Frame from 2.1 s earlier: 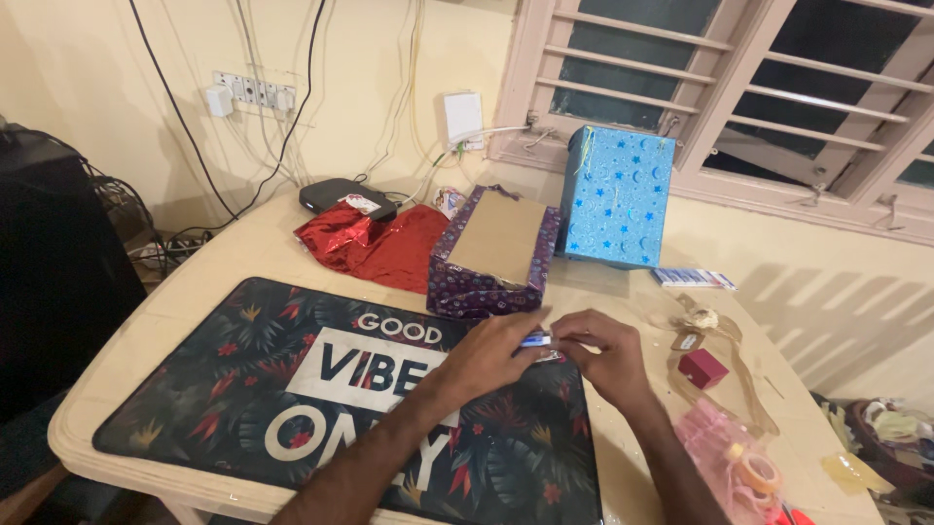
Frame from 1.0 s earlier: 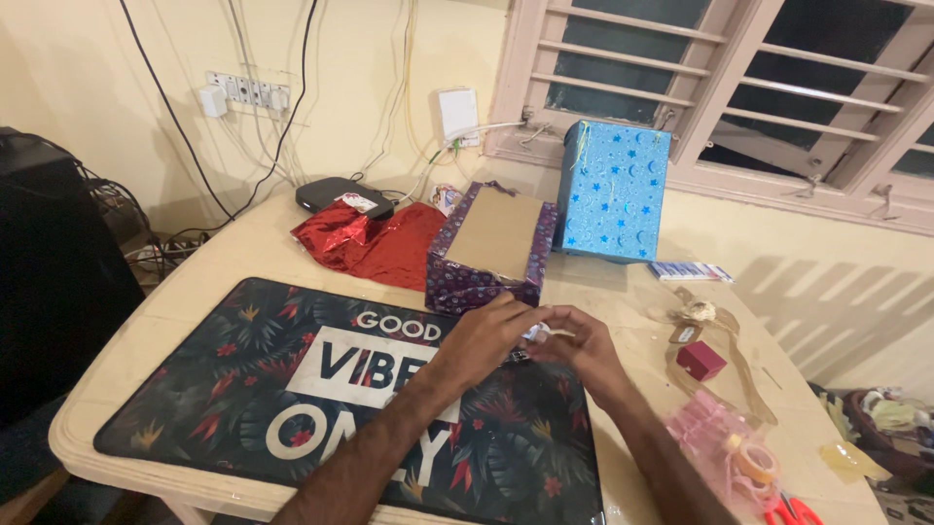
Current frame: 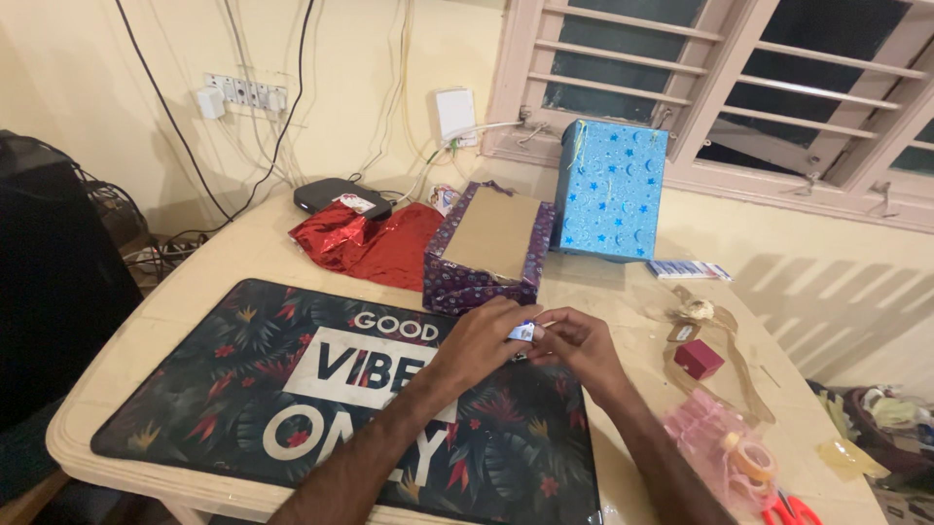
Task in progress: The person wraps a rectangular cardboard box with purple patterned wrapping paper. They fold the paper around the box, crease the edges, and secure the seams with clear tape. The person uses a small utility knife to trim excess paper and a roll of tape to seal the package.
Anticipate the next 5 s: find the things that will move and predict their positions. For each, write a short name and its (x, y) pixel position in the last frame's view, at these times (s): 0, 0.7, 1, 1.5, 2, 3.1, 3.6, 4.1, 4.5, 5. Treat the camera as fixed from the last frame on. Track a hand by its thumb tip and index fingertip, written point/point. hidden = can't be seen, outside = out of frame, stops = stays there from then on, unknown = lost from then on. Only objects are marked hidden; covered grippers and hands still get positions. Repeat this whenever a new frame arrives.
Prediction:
small blue staple box: (522, 332) (527, 322) (510, 320) (522, 332) (513, 327) (518, 331) (597, 310) (622, 318) stops
left hand: (526, 345)/(535, 306) (529, 334)/(526, 309) (538, 334)/(519, 302) (542, 356)/(534, 318) (534, 337)/(522, 301) (533, 339)/(527, 300) (536, 333)/(523, 300) (537, 330)/(535, 313) (540, 341)/(549, 310) (542, 337)/(538, 311)
right hand: (540, 333)/(534, 323) (557, 317)/(550, 308) (575, 308)/(560, 303) (548, 327)/(542, 329) (533, 333)/(530, 320) (531, 332)/(528, 329) (618, 309)/(618, 311) (554, 330)/(541, 310) (552, 329)/(544, 318) (585, 323)/(581, 315)

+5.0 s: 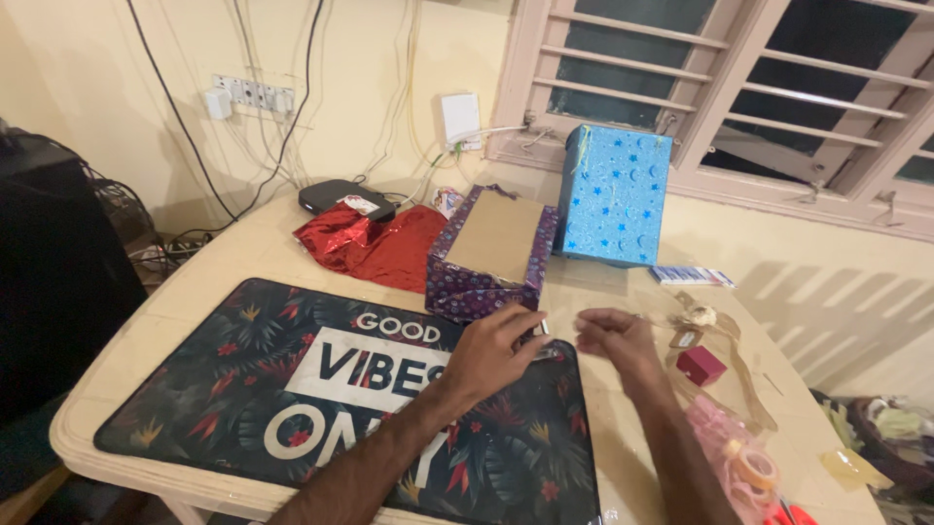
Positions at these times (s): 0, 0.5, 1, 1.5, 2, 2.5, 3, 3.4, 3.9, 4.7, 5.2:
small metal stapler: (541, 354) (541, 354) (541, 354) (523, 352) (488, 364) (484, 363) (507, 390) (494, 385) (493, 385) (488, 381) (497, 383)
strip of staples: (544, 327) (540, 336) (539, 341) (522, 341) hidden hidden hidden hidden hidden hidden hidden
left hand: (546, 340)/(542, 315) (542, 349)/(539, 326) (536, 352)/(535, 331) (513, 345)/(518, 330) (498, 336)/(472, 335) (473, 360)/(474, 335) (481, 372)/(492, 343) (483, 374)/(493, 348) (482, 375)/(493, 351) (484, 380)/(496, 362) (477, 371)/(490, 353)
right hand: (588, 327)/(584, 319) (688, 296)/(676, 281) (677, 322)/(662, 294) (535, 350)/(529, 337) (541, 332)/(526, 333) (506, 369)/(507, 359) (499, 375)/(494, 359) (501, 372)/(492, 360) (498, 380)/(489, 368) (497, 402)/(507, 388) (529, 410)/(528, 400)

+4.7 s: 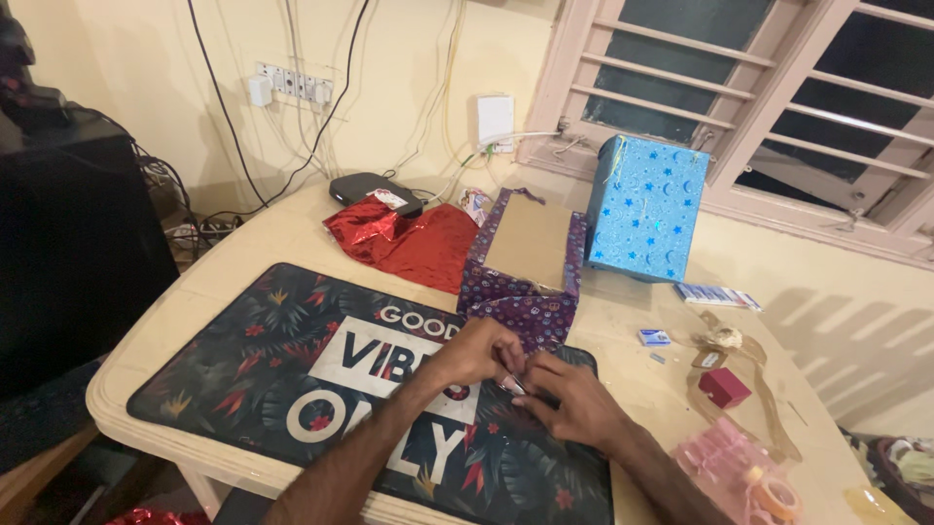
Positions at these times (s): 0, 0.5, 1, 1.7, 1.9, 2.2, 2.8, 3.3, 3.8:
small metal stapler: (512, 385) (521, 387) (540, 402) (538, 404) (531, 398) (522, 391) (515, 386) stops
right hand: (520, 406)/(531, 393) (551, 418)/(551, 407) (567, 384)/(552, 352) (538, 375)/(533, 354) (533, 382)/(530, 358) (534, 398)/(537, 387) (525, 399)/(528, 385) (530, 401)/(518, 372) (524, 399)/(528, 391)

